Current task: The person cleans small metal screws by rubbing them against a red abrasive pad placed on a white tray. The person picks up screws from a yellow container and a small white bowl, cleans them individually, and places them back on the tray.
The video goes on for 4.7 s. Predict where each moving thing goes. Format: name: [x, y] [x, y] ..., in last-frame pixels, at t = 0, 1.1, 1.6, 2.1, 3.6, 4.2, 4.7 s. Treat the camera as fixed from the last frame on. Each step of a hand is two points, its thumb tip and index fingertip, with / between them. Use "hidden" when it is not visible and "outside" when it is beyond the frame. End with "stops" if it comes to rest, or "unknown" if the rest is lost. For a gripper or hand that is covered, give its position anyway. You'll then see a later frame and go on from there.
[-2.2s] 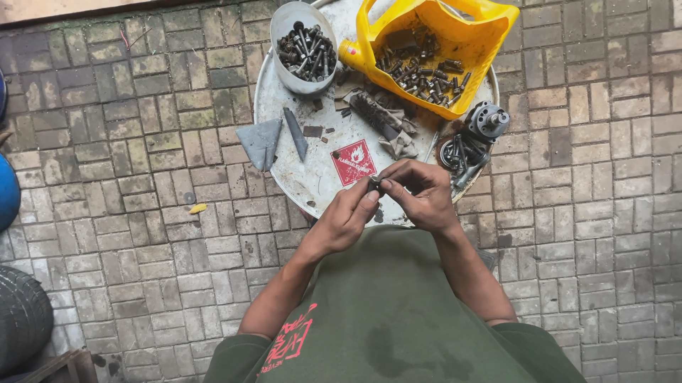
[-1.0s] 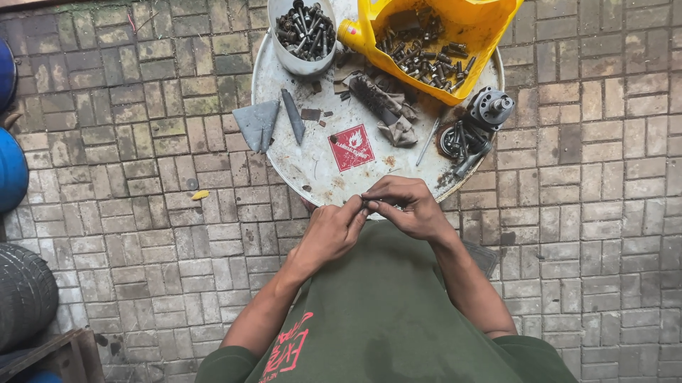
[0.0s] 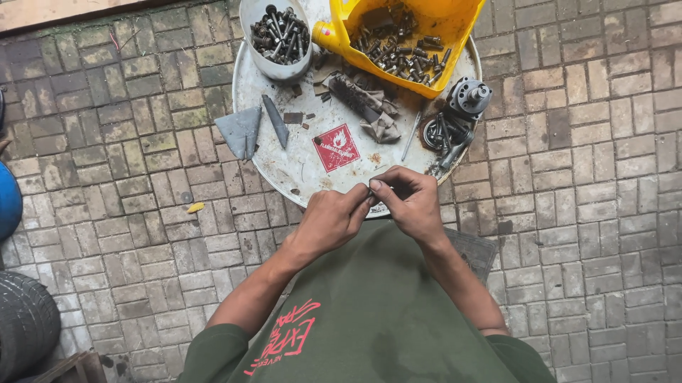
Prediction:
small dark metal bolt: [370, 193] [363, 159] [355, 159] [359, 163] [351, 175] [349, 163] [352, 162]
small scrap of sandpaper: hidden hidden hidden hidden [356, 168] [364, 150] [358, 155]
left hand: [368, 201]/[362, 204] [358, 163]/[370, 177] [351, 166]/[367, 178] [352, 171]/[358, 188] [343, 175]/[348, 199] [343, 168]/[358, 169] [357, 169]/[363, 165]
right hand: [374, 181]/[372, 182] [363, 163]/[362, 151] [355, 163]/[347, 155] [358, 167]/[352, 166] [355, 171]/[355, 174] [372, 154]/[362, 147] [359, 158]/[364, 159]

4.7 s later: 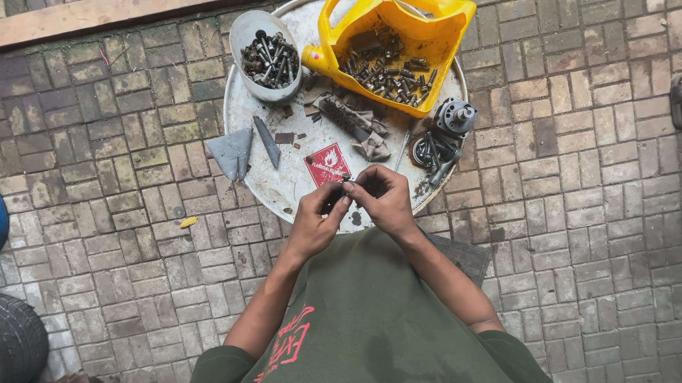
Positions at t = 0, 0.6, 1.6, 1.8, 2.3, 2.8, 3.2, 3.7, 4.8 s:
left hand: [347, 194]/[352, 190] [340, 206]/[349, 212] [340, 202]/[338, 205] [341, 201]/[340, 204] [346, 201]/[344, 201] [348, 200]/[346, 202] [348, 199]/[345, 199] [351, 203]/[349, 204] [348, 205]/[350, 208]
right hand: [348, 183]/[353, 183] [343, 198]/[341, 195] [340, 193]/[357, 181] [340, 190]/[355, 188] [345, 192]/[358, 185] [343, 190]/[352, 190] [345, 189]/[348, 188] [344, 194]/[342, 192] [341, 197]/[344, 172]

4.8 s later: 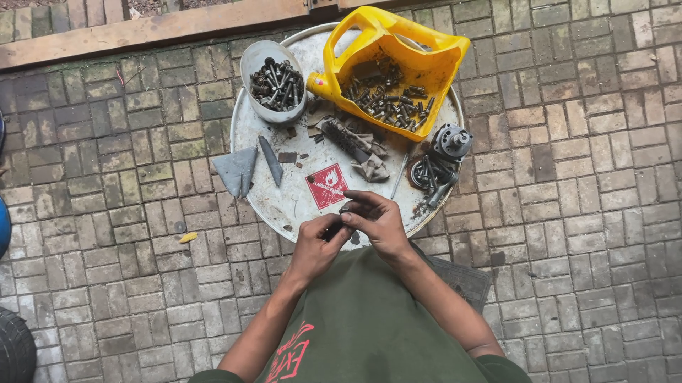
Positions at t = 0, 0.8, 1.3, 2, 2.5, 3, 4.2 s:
small dark metal bolt: [342, 218] [347, 233] [351, 223] [351, 224] [345, 225] [347, 221] [333, 224]
left hand: [348, 225]/[350, 228] [351, 248]/[349, 259] [349, 235]/[360, 246] [352, 241]/[358, 240] [356, 238]/[348, 238] [350, 234]/[350, 235] [338, 236]/[337, 232]
right hand: [341, 217]/[345, 193] [346, 239]/[338, 216] [348, 232]/[346, 207] [348, 234]/[352, 208] [343, 232]/[351, 198] [344, 230]/[353, 196] [328, 228]/[342, 204]

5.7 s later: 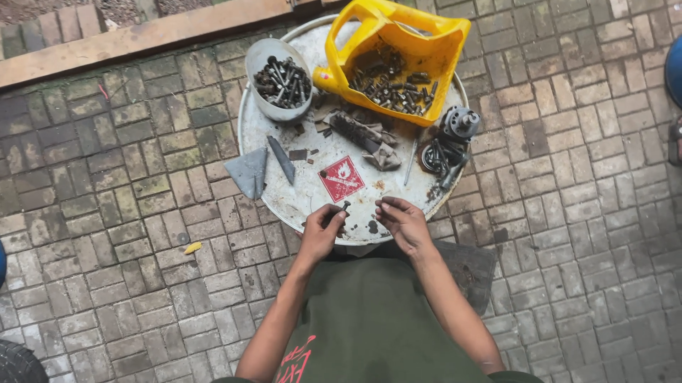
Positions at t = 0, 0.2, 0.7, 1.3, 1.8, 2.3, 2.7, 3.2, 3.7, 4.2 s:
small dark metal bolt: [342, 210] [370, 206] [404, 201] [363, 208] [333, 203] [339, 197] [346, 196] [350, 209] [337, 215] [349, 223]
small scrap of sandpaper: [379, 204] [392, 205] [410, 211] [373, 216] [357, 217] [358, 214] [358, 212] [359, 208] [349, 211] [355, 219]
left hand: [343, 211]/[347, 215] [371, 209]/[373, 215] [402, 205]/[407, 207] [369, 213]/[369, 216] [329, 199]/[338, 208] [335, 196]/[345, 202] [343, 195]/[353, 197] [353, 212]/[359, 209] [345, 219]/[348, 222] [353, 227]/[355, 226]
right hand: [383, 205]/[383, 199] [399, 204]/[399, 199] [413, 209]/[420, 202] [371, 216]/[372, 208] [355, 220]/[358, 214] [358, 223]/[366, 216] [358, 207]/[372, 200] [357, 220]/[360, 203] [348, 218]/[345, 212] [356, 223]/[350, 221]

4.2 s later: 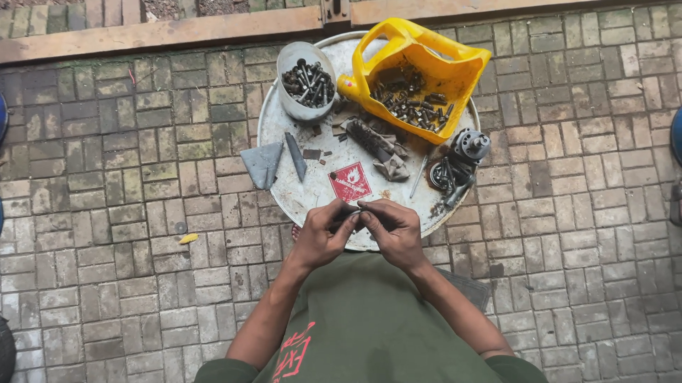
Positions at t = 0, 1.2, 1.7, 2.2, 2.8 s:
small dark metal bolt: [355, 211] [353, 232] [334, 219] [312, 206] [312, 218]
small scrap of sandpaper: [362, 207] [371, 221] hidden hidden hidden
left hand: [358, 216]/[361, 216] [356, 237]/[358, 235] [330, 220]/[338, 211] [312, 212]/[315, 205] [311, 219]/[305, 198]
right hand: [362, 210]/[356, 209] [369, 219]/[369, 224] [352, 170]/[353, 148] [341, 180]/[343, 171] [393, 177]/[392, 172]

